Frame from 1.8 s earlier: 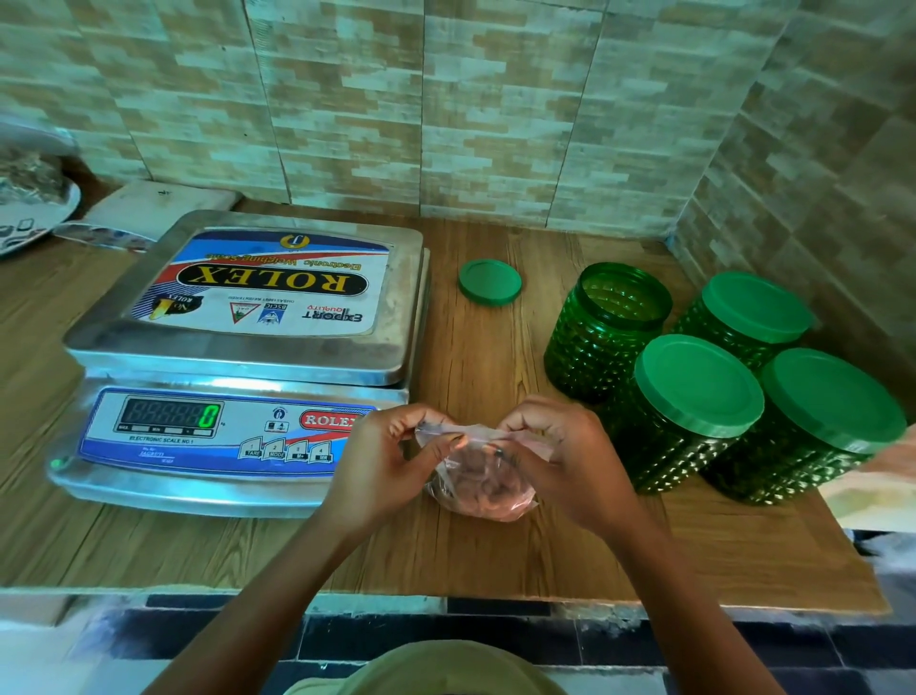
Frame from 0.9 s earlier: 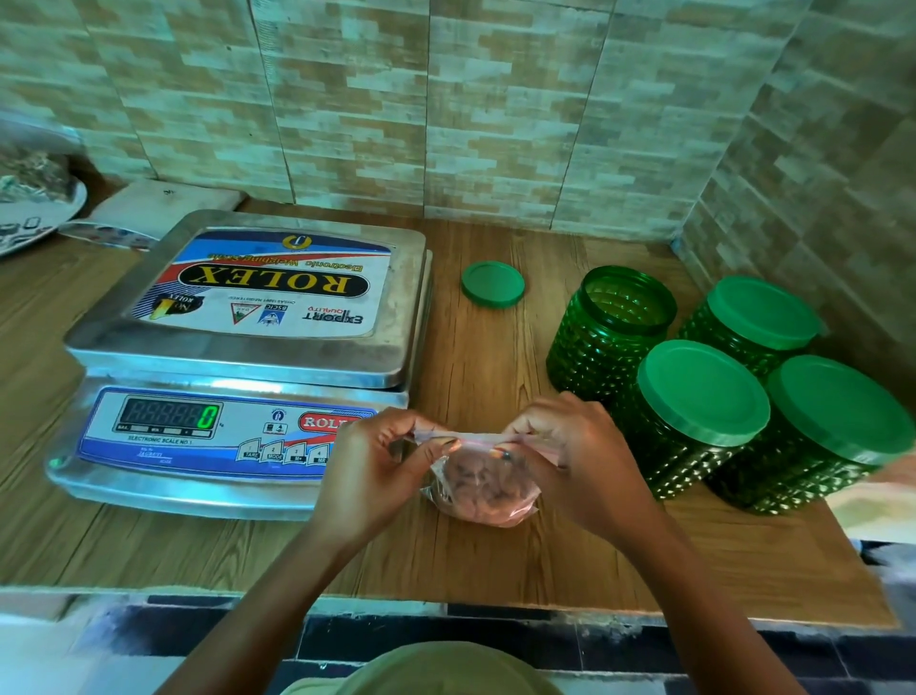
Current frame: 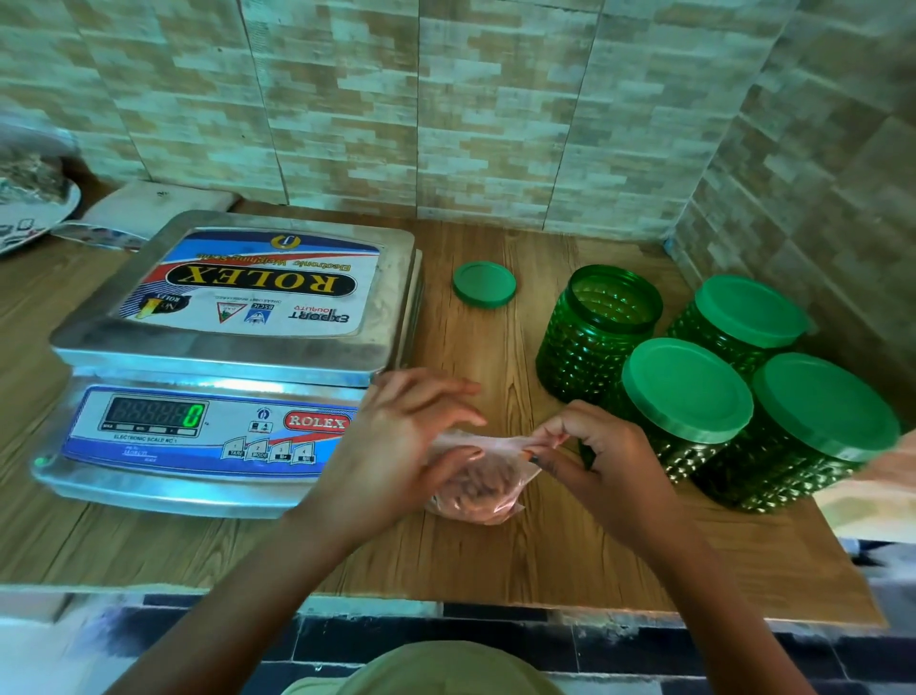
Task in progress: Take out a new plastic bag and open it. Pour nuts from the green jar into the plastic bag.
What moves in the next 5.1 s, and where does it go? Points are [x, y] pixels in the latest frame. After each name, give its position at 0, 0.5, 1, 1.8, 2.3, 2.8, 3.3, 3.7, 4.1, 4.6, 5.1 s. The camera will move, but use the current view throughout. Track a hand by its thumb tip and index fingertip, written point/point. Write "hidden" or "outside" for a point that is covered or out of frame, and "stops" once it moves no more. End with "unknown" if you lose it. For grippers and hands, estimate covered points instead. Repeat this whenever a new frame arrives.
clear zip bag of almonds: [478, 481] [486, 481] [473, 472] [482, 406] [285, 255] [260, 270] [245, 267] stops
left hand: [474, 448]/[479, 423] [470, 434]/[465, 436] [408, 422]/[406, 413] [453, 460]/[422, 370] [244, 280]/[231, 225] [211, 273]/[205, 206] [158, 291]/[187, 265] [11, 357]/[42, 327] [73, 491]/[54, 436] [52, 477]/[61, 437] [43, 468]/[61, 439]
right hand: [526, 452]/[524, 446] [532, 447]/[529, 450] [533, 442]/[528, 442] [482, 475]/[484, 425] [281, 276]/[323, 187] [268, 269]/[265, 234] [264, 293]/[259, 264] [395, 370]/[405, 339] [417, 483]/[432, 464] stops

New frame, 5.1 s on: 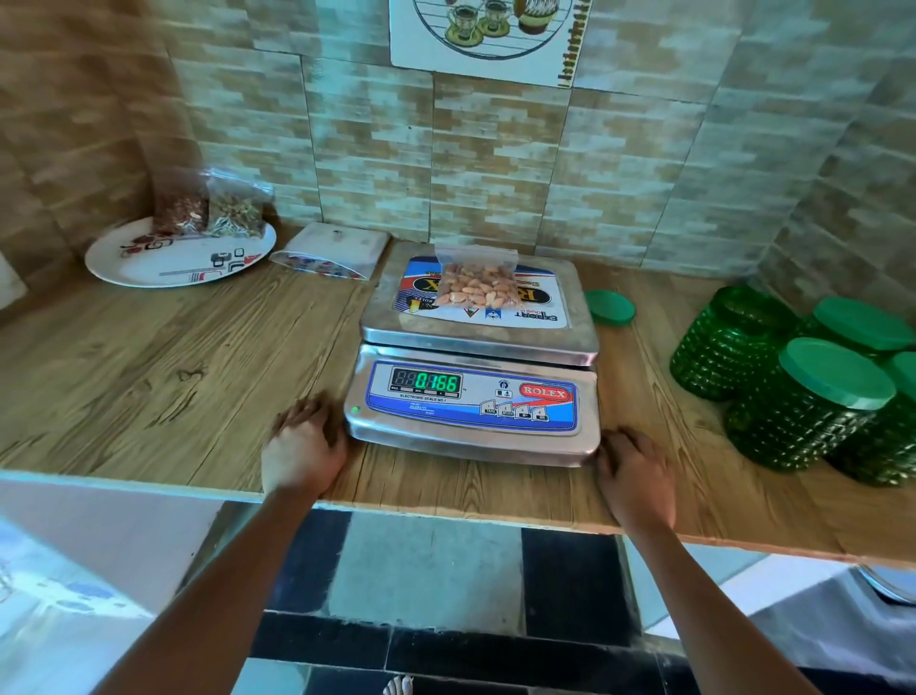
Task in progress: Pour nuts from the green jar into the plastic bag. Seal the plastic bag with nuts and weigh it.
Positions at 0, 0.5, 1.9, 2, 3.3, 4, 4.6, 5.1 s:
clear zip bag of almonds: [477, 279] [477, 279] [477, 279] [477, 279] [481, 272] [488, 268] [398, 248] [194, 216]
left hand: [339, 420]/[328, 405] [336, 426]/[327, 407] [331, 437]/[330, 414] [329, 433]/[329, 409] [440, 192]/[467, 220] [471, 310]/[468, 267] [375, 294]/[370, 251] [164, 251]/[157, 217]
right hand: [600, 453]/[605, 436] [600, 453]/[605, 437] [604, 462]/[605, 447] [608, 462]/[608, 448] [499, 282]/[526, 255] [476, 319]/[491, 268] unknown

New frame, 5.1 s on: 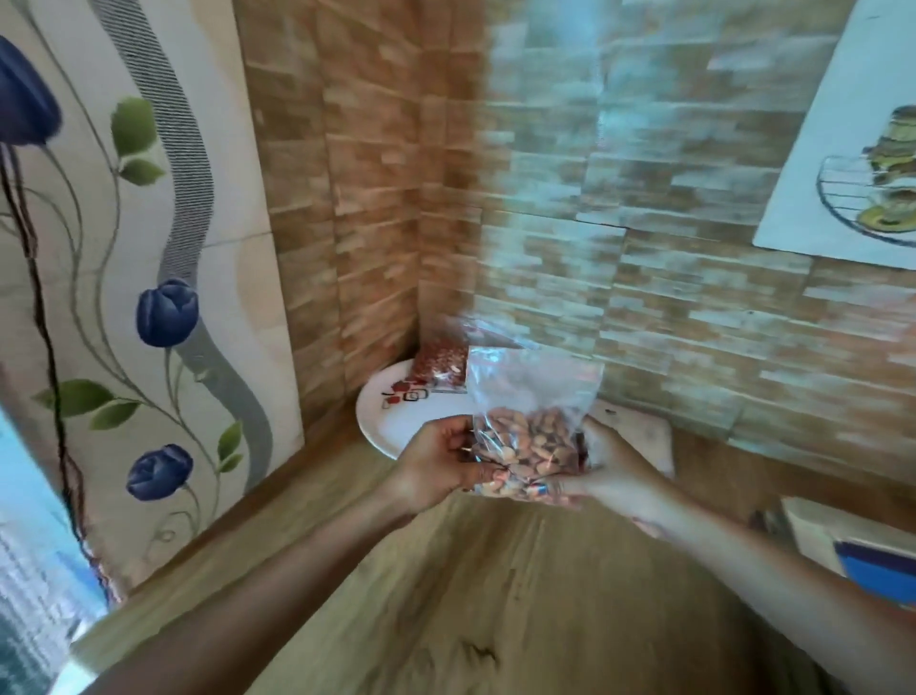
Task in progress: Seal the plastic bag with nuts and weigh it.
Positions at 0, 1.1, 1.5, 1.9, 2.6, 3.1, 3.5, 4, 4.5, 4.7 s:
clear zip bag of almonds: [527, 427] [461, 371] [464, 373] [461, 368] stops
left hand: [495, 479]/[499, 435] [439, 386]/[433, 360] [444, 385]/[441, 351] [447, 394]/[447, 359] [529, 447]/[552, 429] [589, 465]/[603, 458] [579, 446]/[587, 441] [580, 427]/[594, 422] [579, 453]/[602, 441] [589, 418]/[602, 417]
right hand: [525, 488]/[524, 428] [479, 387]/[481, 352] [471, 387]/[485, 354] [487, 396]/[492, 363] [576, 458]/[571, 428] [605, 493]/[605, 481] [605, 492]/[605, 475] [606, 489]/[606, 469] [602, 495]/[606, 488] [611, 492]/[639, 481]

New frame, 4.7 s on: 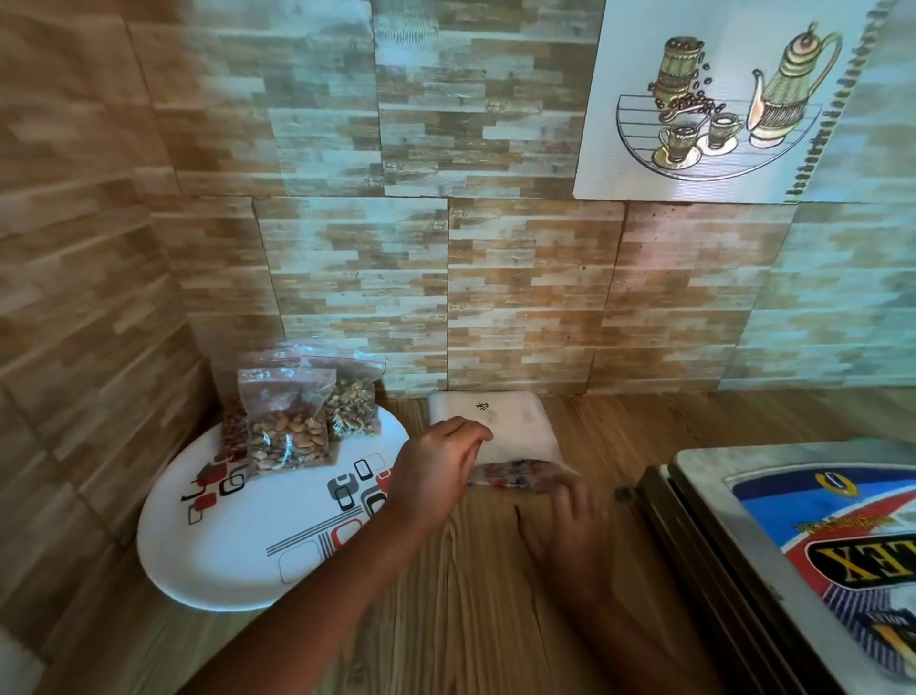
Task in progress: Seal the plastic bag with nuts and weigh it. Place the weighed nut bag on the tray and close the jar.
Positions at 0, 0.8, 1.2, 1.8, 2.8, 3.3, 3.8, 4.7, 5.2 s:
clear zip bag with red strip: [498, 467] [593, 623] outside outside outside outside outside outside outside
left hand: [476, 444]/[490, 437] [524, 570]/[532, 557] outside/[861, 666] outside outside outside outside outside outside
right hand: [519, 510]/[542, 486] [638, 551]/[636, 550] [913, 669]/outside outside outside outside outside outside outside

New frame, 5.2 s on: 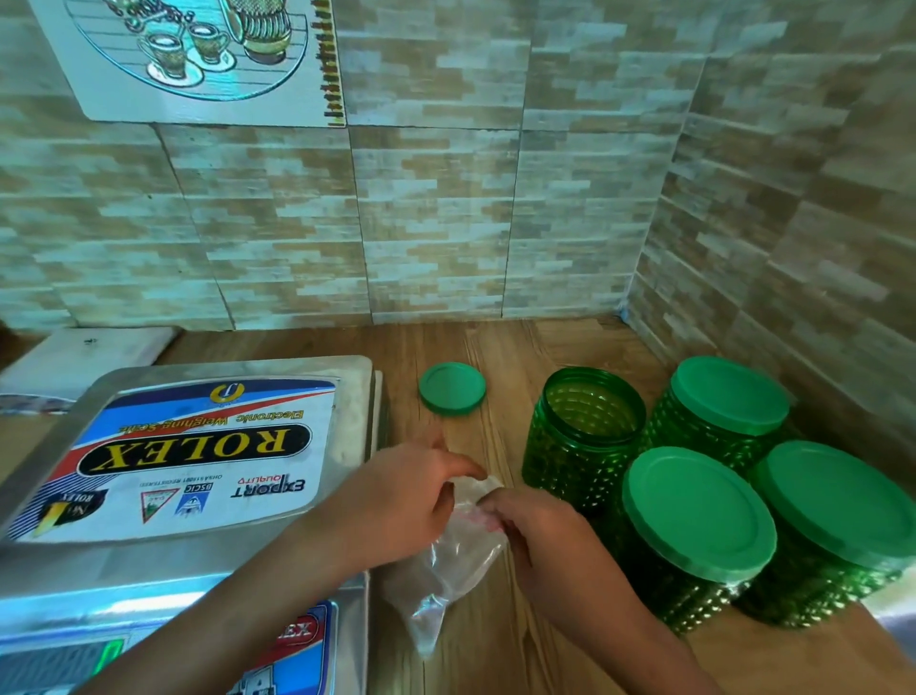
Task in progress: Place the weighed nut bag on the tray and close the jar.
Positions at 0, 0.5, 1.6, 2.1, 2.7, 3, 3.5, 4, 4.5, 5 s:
clear zip bag with red strip: [447, 562] [446, 569] [454, 472] [452, 448] [469, 482] [475, 501] [466, 514] stops
open green textured jar: [581, 437] [581, 437] [534, 422] [527, 348] [577, 393] [574, 395] [573, 385] [573, 375] [569, 370] [570, 381]
left hand: [463, 476]/[499, 462] [471, 480]/[438, 506] [451, 474]/[448, 432] [479, 439]/[432, 422] [492, 460]/[473, 434] [493, 457]/[480, 444] [495, 462]/[489, 446] [494, 453]/[493, 435] [487, 451]/[488, 435] [478, 458]/[485, 430]
right hand: [498, 522]/[460, 513] [486, 502]/[470, 501] [524, 463]/[512, 342] [532, 443]/[521, 262] [572, 468]/[500, 345] [522, 428]/[442, 334] [519, 423]/[436, 340] [525, 413]/[433, 334] [526, 404]/[431, 331] [536, 404]/[430, 335]

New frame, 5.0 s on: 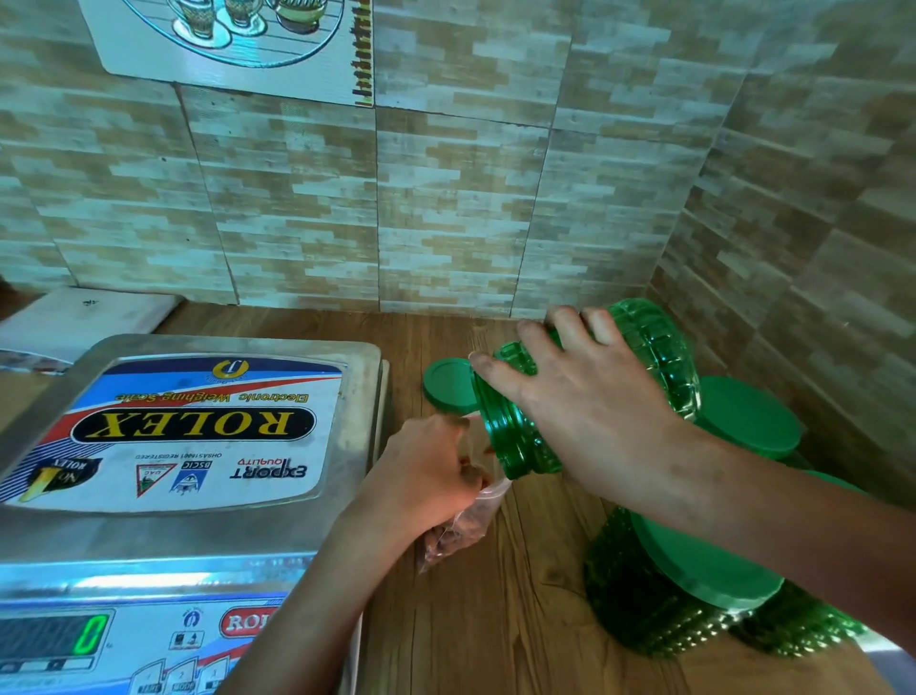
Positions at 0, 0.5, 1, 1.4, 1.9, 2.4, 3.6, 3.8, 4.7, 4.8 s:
clear zip bag with red strip: [467, 512] [471, 501] [474, 492] [477, 488] [468, 510] [496, 573] outside outside outside outside
open green textured jar: [584, 390] [572, 402] [585, 422] [578, 431] [580, 418] stops
left hand: [486, 460]/[495, 431] [475, 455]/[483, 414] [500, 443]/[481, 402] [489, 480]/[489, 454] [462, 512]/[468, 495] [439, 541]/[445, 531] [396, 653]/[399, 651] [395, 641]/[402, 638] [425, 669]/[433, 672] [432, 674]/[441, 663]
right hand: [554, 411]/[453, 330] [560, 475]/[505, 323] [566, 446]/[603, 392] [578, 442]/[639, 445] [517, 471]/[483, 448] [552, 535]/[548, 527] [563, 664]/[558, 660] [561, 660]/[558, 657] [533, 674]/[538, 655] [524, 677]/[537, 664]

